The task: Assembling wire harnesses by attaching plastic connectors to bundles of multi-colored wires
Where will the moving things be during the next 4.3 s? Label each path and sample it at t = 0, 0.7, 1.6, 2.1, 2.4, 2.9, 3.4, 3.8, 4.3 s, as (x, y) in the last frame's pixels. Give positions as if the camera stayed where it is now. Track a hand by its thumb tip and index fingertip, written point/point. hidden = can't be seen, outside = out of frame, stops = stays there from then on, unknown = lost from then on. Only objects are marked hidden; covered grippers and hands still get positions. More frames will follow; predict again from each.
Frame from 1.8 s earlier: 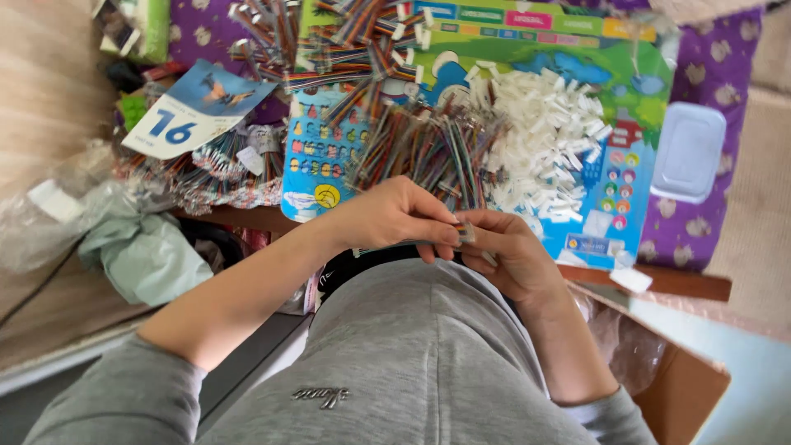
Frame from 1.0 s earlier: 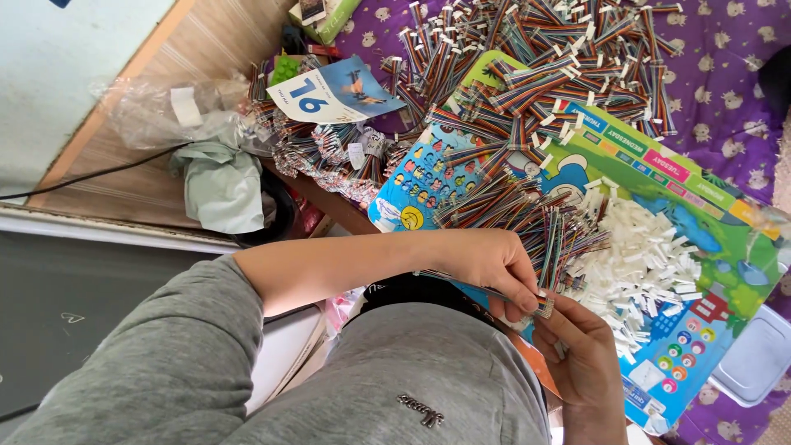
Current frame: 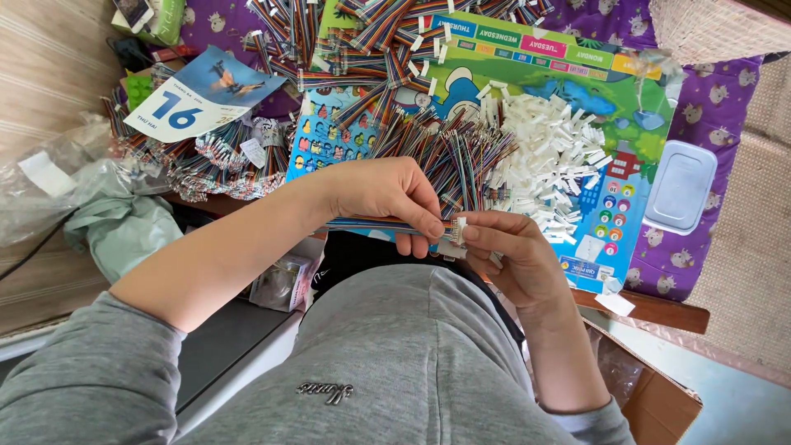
multi-colored wire ribbon: (389, 225) (384, 232) (381, 235) (389, 229) (407, 238) (420, 218) (421, 211) (402, 106) hidden
white plastic connector: (460, 230) (457, 240) (457, 233) (460, 218) (448, 235) (453, 223) (458, 220) (430, 88) hidden
handful of white connectors: (496, 260) (499, 269) (496, 245) (495, 233) (490, 242) (491, 238) (493, 237) hidden hidden
left hand: (441, 239)/(444, 239) (438, 247)/(444, 246) (438, 240)/(446, 242) (448, 229)/(448, 240) (436, 230)/(432, 255) (433, 226)/(418, 244) (440, 226)/(431, 239) (427, 124)/(428, 102) (448, 192)/(451, 183)
right hand: (466, 236)/(458, 216) (461, 246)/(457, 230) (455, 235)/(454, 227) (461, 220)/(462, 217) (446, 233)/(449, 224) (455, 225)/(455, 219) (458, 222)/(460, 218) (499, 208)/(493, 215) (482, 222)/(485, 234)

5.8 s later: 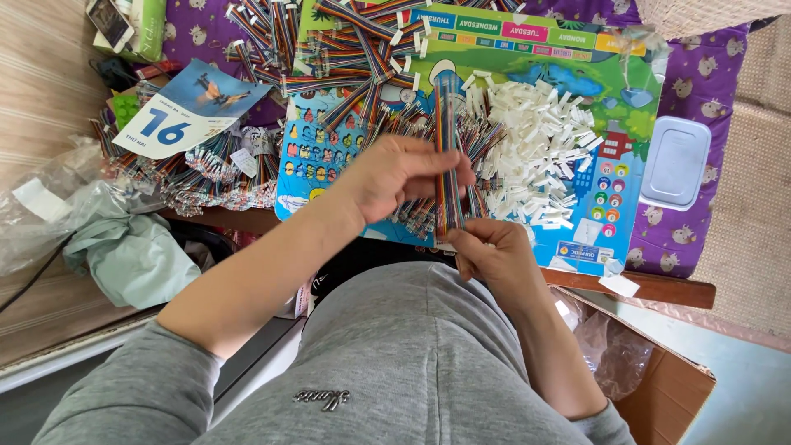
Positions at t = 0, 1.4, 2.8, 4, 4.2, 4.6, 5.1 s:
multi-colored wire ribbon: (446, 158) (415, 214) (389, 230) (379, 230) (380, 236) (373, 233) (378, 229)
white plastic connector: hidden (493, 192) (466, 222) (452, 232) (449, 228) (445, 226) (442, 221)
handful of white connectors: hidden (489, 215) (506, 251) (495, 236) (492, 233) (488, 233) (483, 231)
left hand: (463, 156)/(469, 159) (471, 187)/(473, 192) (452, 236)/(452, 236) (435, 239)/(438, 242) (434, 239)/(438, 244) (431, 233)/(438, 244) (431, 224)/(428, 241)
right hand: (453, 234)/(446, 238) (520, 172)/(477, 164) (471, 226)/(464, 212) (452, 233)/(448, 223) (449, 226)/(447, 220) (444, 227)/(446, 219) (443, 222)/(444, 217)

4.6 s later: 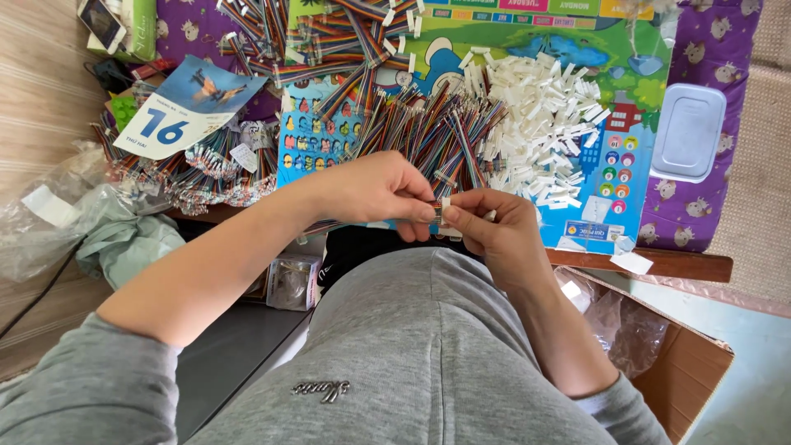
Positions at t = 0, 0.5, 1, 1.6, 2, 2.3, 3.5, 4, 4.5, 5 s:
multi-colored wire ribbon: (371, 221) (376, 217) (389, 218) (421, 203) hidden hidden hidden hidden hidden hidden
multi-colored wire ribbon: hidden hidden hidden hidden (466, 156) (490, 153) (434, 202) (425, 226) (415, 215) (413, 219)
left hand: (430, 219)/(438, 229) (430, 209)/(428, 227) (429, 213)/(433, 229) (436, 206)/(422, 222) (401, 47)/(397, 12) (465, 175)/(465, 183) (481, 161)/(486, 164) (481, 198)/(480, 199) (474, 188)/(475, 190) (476, 191)/(479, 192)
right hand: (444, 211)/(446, 204) (443, 206)/(444, 201) (438, 209)/(440, 205) (447, 201)/(446, 197) (472, 195)/(485, 186) (499, 181)/(495, 194) (497, 177)/(482, 208) (483, 158)/(473, 170) (496, 163)/(475, 171) (488, 168)/(474, 184)

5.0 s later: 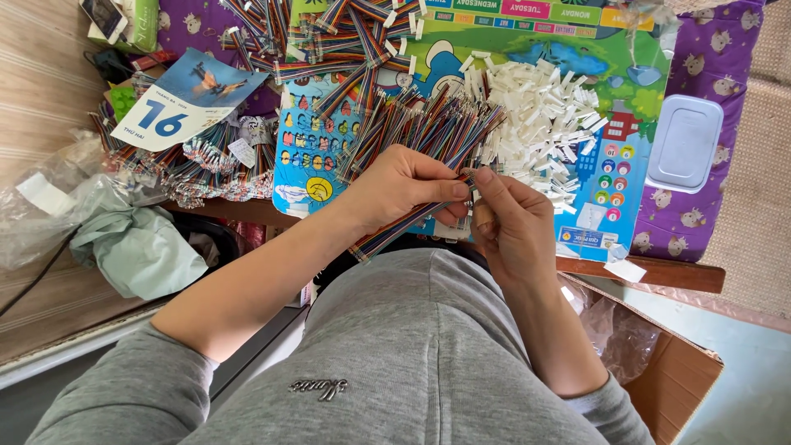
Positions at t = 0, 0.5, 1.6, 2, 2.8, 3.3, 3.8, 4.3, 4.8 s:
multi-colored wire ribbon: (408, 220) (416, 215) (390, 230) (380, 223) (375, 224) (373, 224) (379, 226) (382, 224) (403, 210)
white plastic connector: hidden hidden (461, 205) (458, 223) (455, 225) (450, 222) (450, 217) (445, 211) (448, 203)
handful of white connectors: hidden (500, 221) (487, 208) (497, 244) (496, 225) (492, 223) (490, 224) (483, 218) (485, 213)
left hand: (471, 194)/(474, 195) (469, 191)/(471, 193) (451, 231)/(453, 230) (440, 235)/(441, 234) (438, 235)/(439, 237) (433, 231)/(438, 231) (431, 220)/(436, 234) (437, 216)/(433, 236) (441, 212)/(432, 233)
right hand: (484, 172)/(469, 187) (499, 166)/(472, 167) (461, 212)/(457, 184) (465, 227)/(457, 215) (466, 226)/(457, 214) (454, 226)/(452, 214) (449, 218)/(450, 212) (444, 215)/(445, 209) (448, 204)/(450, 199)

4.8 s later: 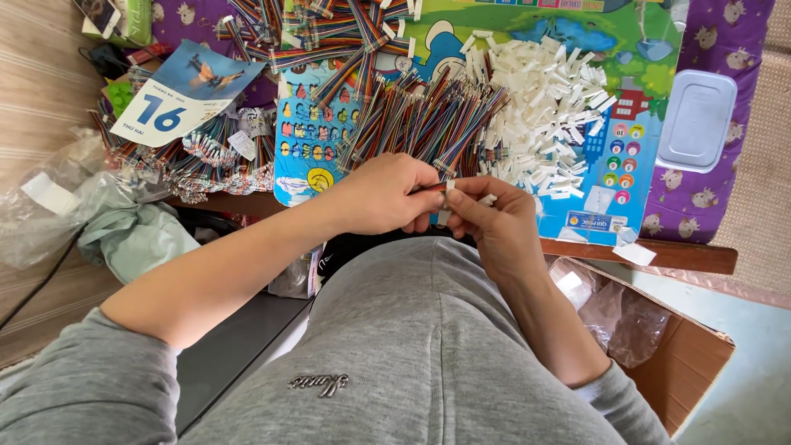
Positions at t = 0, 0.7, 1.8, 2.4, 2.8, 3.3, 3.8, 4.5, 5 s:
multi-colored wire ribbon: (402, 200) (405, 199) (342, 10) stops
white plastic connector: (450, 190) (448, 199) (393, 19) stops
multi-colored wire ribbon: hidden hidden (485, 142) (484, 114) (473, 109) (441, 152) (428, 208) (411, 199) (399, 223)
white plastic connector: hidden hidden hidden hidden hidden hidden hidden (502, 169) (471, 192)
handful of white connectors: (488, 200) (485, 198) hidden hidden hidden hidden hidden (501, 191) (498, 222)
left hand: (442, 201)/(434, 222) (432, 184)/(416, 198) (479, 157)/(490, 179) (485, 182)/(490, 182) (468, 178)/(467, 181) (463, 103)/(477, 100) (474, 185)/(475, 187) (470, 172)/(470, 182) (461, 214)/(458, 218)
right hand: (449, 192)/(452, 187) (448, 198)/(448, 193) (483, 186)/(481, 206) (467, 191)/(461, 200) (460, 199)/(456, 207) (468, 192)/(453, 199) (488, 129)/(466, 166) (517, 149)/(483, 121) (475, 192)/(463, 171)

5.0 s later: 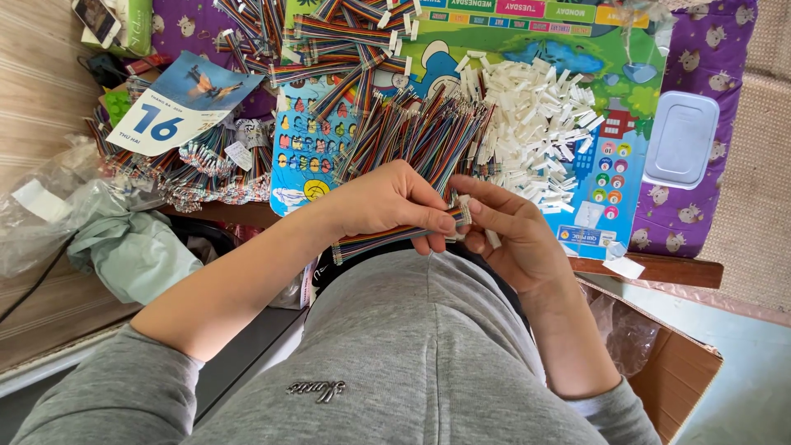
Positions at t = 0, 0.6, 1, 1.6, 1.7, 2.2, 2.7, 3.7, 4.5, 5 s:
multi-colored wire ribbon: (395, 236) (387, 226) (384, 224) (386, 228) (386, 230) (385, 225) (381, 224) (381, 223) (399, 218) (417, 205)
handful of white connectors: (492, 236) (496, 245) (495, 245) (489, 238) (488, 238) (489, 247) (497, 253) hidden hidden hidden
left hand: (456, 228)/(453, 232) (444, 231)/(444, 235) (441, 234)/(440, 232) (447, 234)/(444, 234) (447, 234)/(445, 234) (445, 234)/(441, 236) (440, 236)/(441, 235) (442, 231)/(448, 235) (440, 219)/(437, 239) (441, 215)/(436, 232)
right hand: (469, 207)/(458, 186) (477, 219)/(465, 210) (472, 223)/(463, 212) (481, 208)/(468, 202) (481, 209)/(470, 200) (473, 219)/(462, 211) (473, 225)/(463, 212) (462, 223)/(462, 215) (448, 220)/(453, 212) (452, 208)/(454, 206)

